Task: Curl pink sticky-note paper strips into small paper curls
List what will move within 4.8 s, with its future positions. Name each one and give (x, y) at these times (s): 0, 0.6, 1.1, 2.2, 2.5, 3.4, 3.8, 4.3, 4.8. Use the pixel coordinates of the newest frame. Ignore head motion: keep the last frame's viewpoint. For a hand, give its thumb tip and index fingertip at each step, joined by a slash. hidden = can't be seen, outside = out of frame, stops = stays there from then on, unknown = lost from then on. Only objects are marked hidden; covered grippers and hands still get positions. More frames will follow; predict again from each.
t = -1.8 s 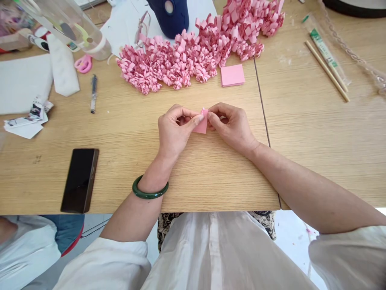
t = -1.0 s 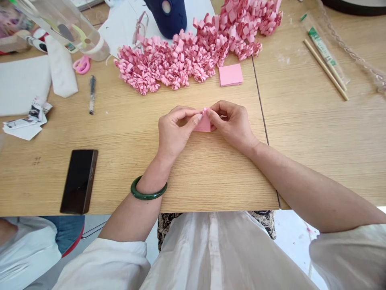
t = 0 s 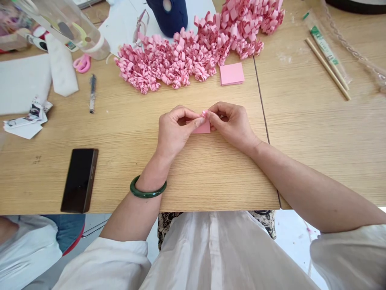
pink sticky-note sheet: (203, 125) (203, 128) (204, 132) (202, 119) (201, 118) (205, 121) (208, 120) (209, 117) (207, 121)
left hand: (208, 118)/(201, 120) (214, 119)/(200, 120) (216, 123)/(207, 111) (203, 109)/(200, 113) (200, 108)/(200, 112) (203, 112)/(207, 118) (203, 113)/(207, 115) (191, 104)/(196, 99) (199, 110)/(204, 112)
right hand: (201, 112)/(206, 120) (202, 111)/(208, 126) (197, 117)/(207, 132) (200, 111)/(210, 111) (204, 107)/(208, 110) (203, 114)/(208, 115) (204, 111)/(208, 111) stops

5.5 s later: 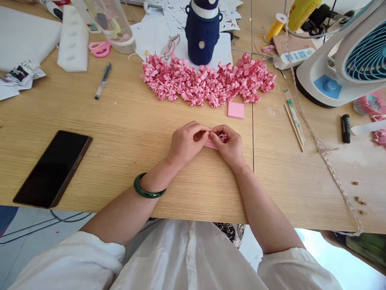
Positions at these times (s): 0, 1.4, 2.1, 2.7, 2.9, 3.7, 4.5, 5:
left hand: (206, 132)/(209, 132) (214, 130)/(213, 134) (215, 134)/(212, 137) (213, 129)/(211, 134) (211, 125)/(212, 135) (208, 131)/(209, 135) (211, 130)/(218, 129) (211, 132)/(214, 133)
right hand: (209, 133)/(210, 135) (212, 130)/(214, 135) (211, 135)/(214, 139) (210, 132)/(213, 135) (211, 131)/(214, 135) (211, 134)/(211, 137) (217, 128)/(217, 131) (214, 132)/(214, 135)

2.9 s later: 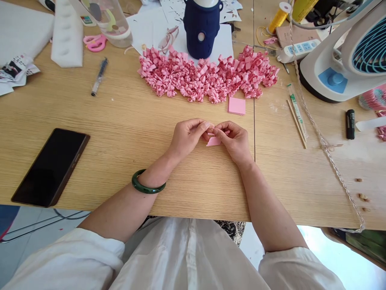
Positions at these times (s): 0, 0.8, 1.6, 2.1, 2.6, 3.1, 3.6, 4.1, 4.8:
left hand: (212, 122)/(213, 131) (209, 128)/(210, 131) (212, 126)/(219, 125) (212, 129)/(214, 130) (212, 126)/(211, 130) (211, 128)/(212, 129) (209, 128)/(210, 130) (208, 127)/(210, 131) (214, 131)/(220, 130)

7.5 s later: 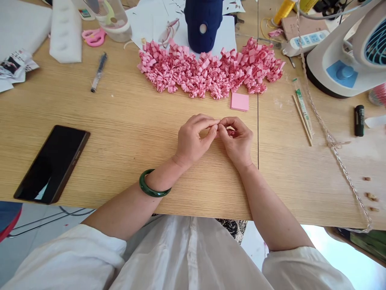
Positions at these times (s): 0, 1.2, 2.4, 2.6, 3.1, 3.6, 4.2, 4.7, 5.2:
left hand: (214, 125)/(221, 124) (211, 115)/(209, 122) (214, 119)/(212, 122) (213, 115)/(214, 122) (216, 119)/(215, 125) (213, 126)/(216, 124) (213, 123)/(214, 129) (212, 122)/(209, 131) (216, 119)/(214, 127)
right hand: (219, 125)/(219, 127) (227, 118)/(218, 117) (216, 124)/(214, 127) (216, 123)/(218, 129) (214, 123)/(218, 131) (218, 122)/(218, 128) (213, 125)/(215, 129) stops

